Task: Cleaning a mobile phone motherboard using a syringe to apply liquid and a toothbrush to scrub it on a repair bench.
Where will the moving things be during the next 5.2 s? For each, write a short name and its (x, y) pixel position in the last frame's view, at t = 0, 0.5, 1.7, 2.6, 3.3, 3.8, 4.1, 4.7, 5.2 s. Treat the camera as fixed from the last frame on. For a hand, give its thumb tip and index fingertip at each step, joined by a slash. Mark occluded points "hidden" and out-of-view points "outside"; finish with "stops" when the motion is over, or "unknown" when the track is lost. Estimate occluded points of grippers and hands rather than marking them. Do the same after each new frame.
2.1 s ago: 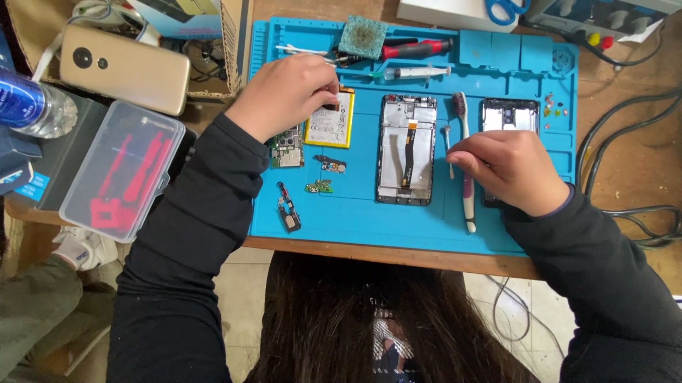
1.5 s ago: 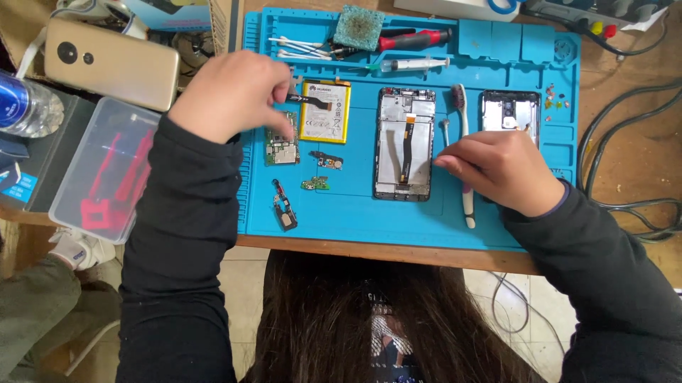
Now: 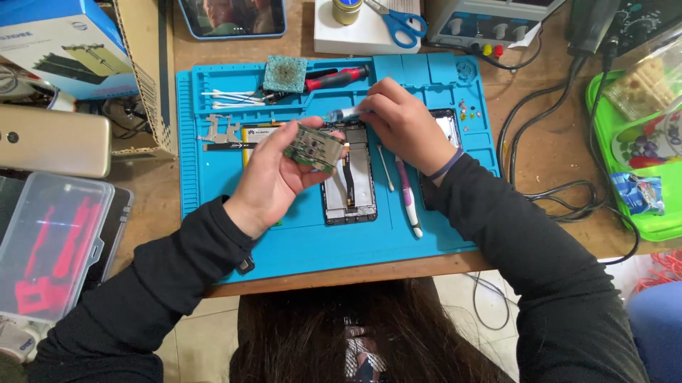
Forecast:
green phone motherboard: (314, 148) (323, 147) (342, 188) stops
clear syringe with green tip: (347, 114) (377, 78) (416, 183) (410, 176) (408, 179) (417, 175) (421, 172) (433, 167) (399, 186)
left hand: (293, 120)/(319, 120) (294, 127)/(327, 116) (298, 146)/(370, 159) (298, 156)/(375, 166) stops
right hand: (365, 114)/(360, 110) (388, 99)/(396, 97) (478, 202)/(443, 201) (461, 195)/(432, 193) (459, 199)/(430, 195) (470, 193)/(439, 189) (477, 189)/(448, 187) (492, 186)/(463, 182) (454, 200)/(427, 200)

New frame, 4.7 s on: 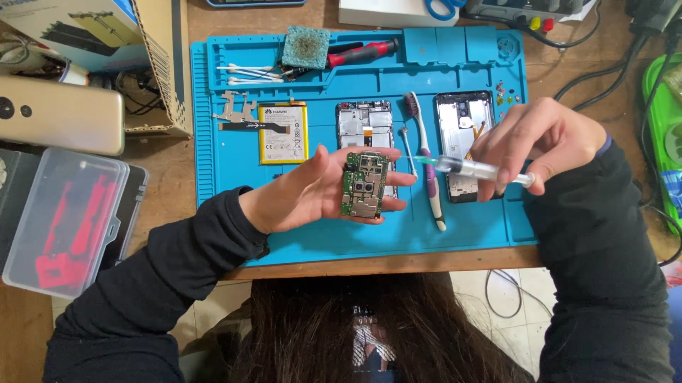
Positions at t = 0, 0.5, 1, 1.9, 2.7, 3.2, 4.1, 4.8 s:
green phone motherboard: (364, 185) (366, 185) (362, 179) (358, 170) (351, 162) stops
clear syringe with green tip: (473, 169) (431, 187) (441, 182) (417, 192) (450, 171) (415, 192) (485, 157) (365, 88)
left hand: (319, 151)/(398, 154) (320, 152)/(399, 155) (318, 147)/(396, 149) (308, 129)/(390, 138) (295, 122)/(384, 131) (303, 124)/(386, 132) (299, 121)/(383, 128) (300, 118)/(379, 125)
right hand: (536, 191)/(503, 184) (489, 203)/(458, 201) (498, 198)/(465, 196) (480, 209)/(447, 206) (525, 189)/(487, 188) (478, 208)/(445, 208) (535, 189)/(519, 185) (398, 102)/(385, 93)

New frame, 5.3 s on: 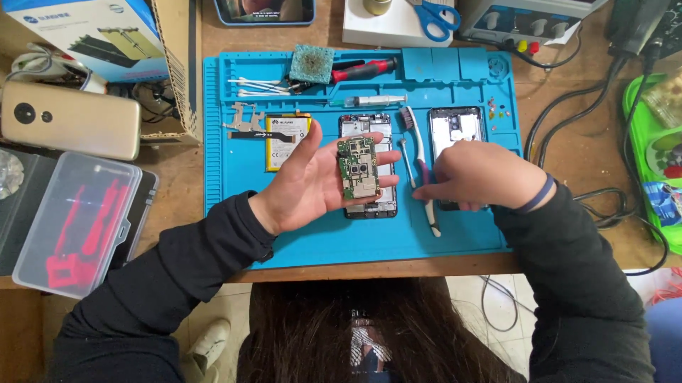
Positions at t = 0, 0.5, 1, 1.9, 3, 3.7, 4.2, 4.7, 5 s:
green phone motherboard: (358, 168) (367, 173) (366, 176) (367, 180) (371, 189) stops
purple and white toothbrush: (422, 168) (423, 165) (441, 120) (431, 150) (435, 154) (433, 160) (424, 157) (416, 160) (418, 164)
white cotton swab: (408, 164) (405, 154) (400, 150) stops
left hand: (316, 126)/(383, 134) (317, 125)/(393, 148) (315, 126)/(393, 150) (303, 126)/(393, 150) (316, 137)/(397, 164) stops
right hand: (413, 195)/(458, 204) (414, 176)/(439, 202) (441, 147)/(451, 160) (466, 154)/(462, 149) (469, 147)/(464, 152) (464, 158)/(456, 155) (453, 156)/(450, 156) (443, 159)/(433, 157) (444, 161)/(434, 163)

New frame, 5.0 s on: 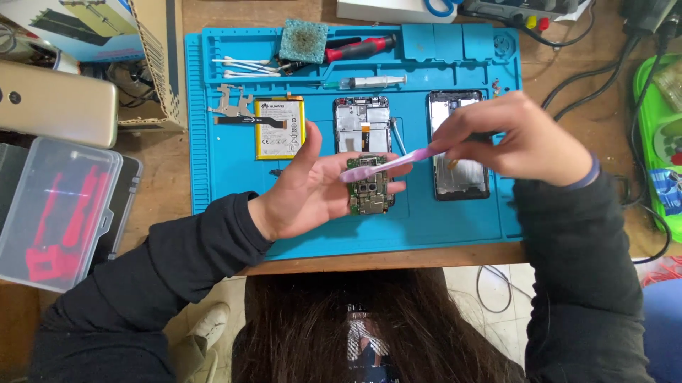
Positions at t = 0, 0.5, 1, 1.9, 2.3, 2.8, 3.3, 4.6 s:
green phone motherboard: (368, 185) (369, 188) (365, 178) (359, 168) (354, 159) (345, 168) (366, 183) (342, 138)
purple and white toothbrush: (418, 155) (432, 145) (449, 134) (416, 157) (415, 156) (432, 138) (435, 124) (412, 128)
left hand: (311, 127)/(398, 157) (310, 128)/(401, 160) (302, 120)/(395, 148) (282, 114)/(383, 129) (272, 111)/(378, 122) (265, 108)/(365, 113) (258, 104)/(353, 97) (262, 101)/(363, 103)
right hand: (446, 151)/(435, 153) (464, 144)/(456, 141) (479, 131)/(471, 130) (451, 143)/(434, 156) (451, 143)/(434, 154) (462, 130)/(450, 136) (449, 131)/(441, 109) (435, 144)/(423, 128)

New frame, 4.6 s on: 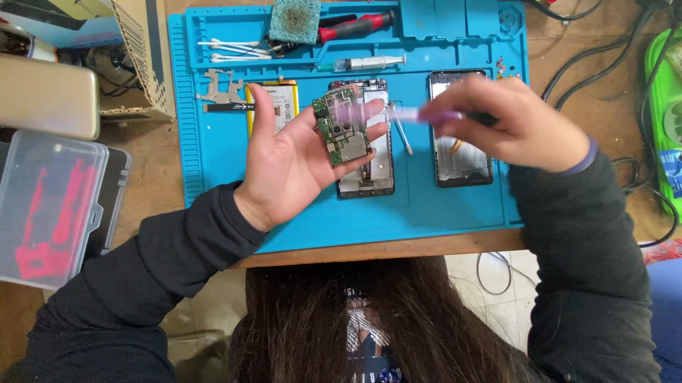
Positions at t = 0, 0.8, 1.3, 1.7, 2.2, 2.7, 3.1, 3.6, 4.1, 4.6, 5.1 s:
green phone motherboard: (341, 126) (358, 138) (351, 143) (346, 139) (347, 137) (349, 141) (349, 143) (352, 140) (355, 142) (353, 144) (358, 151)
purple and white toothbrush: (416, 114) (437, 137) (420, 151) (436, 140) (411, 150) (424, 149) (425, 148) (440, 128) (428, 145) (446, 144) (447, 140)
left hand: (253, 87)/(362, 88) (308, 110)/(373, 105) (309, 112)/(368, 108) (306, 112)/(359, 99) (307, 107)/(367, 100) (307, 113)/(362, 99) (308, 115)/(364, 102) (304, 112)/(369, 101) (310, 112)/(377, 105) (307, 112)/(377, 113) (313, 116)/(384, 115)
right hand: (440, 130)/(426, 113) (464, 139)/(448, 134) (443, 150)/(429, 156) (461, 133)/(451, 143) (435, 151)/(417, 151) (452, 140)/(430, 149) (451, 139)/(436, 149) (470, 120)/(460, 127) (458, 138)/(443, 146) (477, 136)/(457, 139) (476, 123)/(463, 135)

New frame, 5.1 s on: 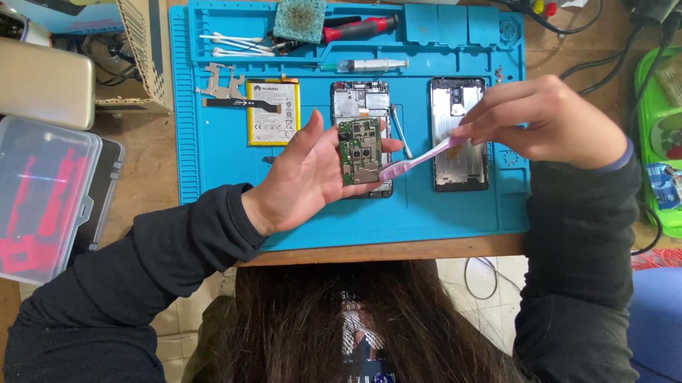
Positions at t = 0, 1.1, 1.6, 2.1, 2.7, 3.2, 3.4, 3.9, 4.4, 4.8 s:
green phone motherboard: (360, 152) (367, 159) (368, 162) stops
purple and white toothbrush: (448, 145) (453, 119) (445, 132) (449, 129) (450, 129) (450, 129) (450, 127) (450, 127) (452, 113) (436, 105)
left hand: (319, 115)/(387, 117) (319, 120)/(389, 129) (322, 120)/(396, 138) (322, 121)/(395, 137) (326, 124)/(393, 132) (331, 130)/(391, 133) (327, 130)/(388, 128) (328, 133)/(391, 132) (334, 139)/(394, 137) (321, 128)/(392, 124)
right hand: (476, 129)/(463, 141) (477, 97)/(466, 111) (471, 106)/(453, 126) (473, 102)/(458, 121) (476, 101)/(461, 120) (473, 102)/(458, 122) (478, 98)/(460, 117) (476, 100)/(461, 120) (476, 94)/(464, 99) (460, 90)/(449, 98)

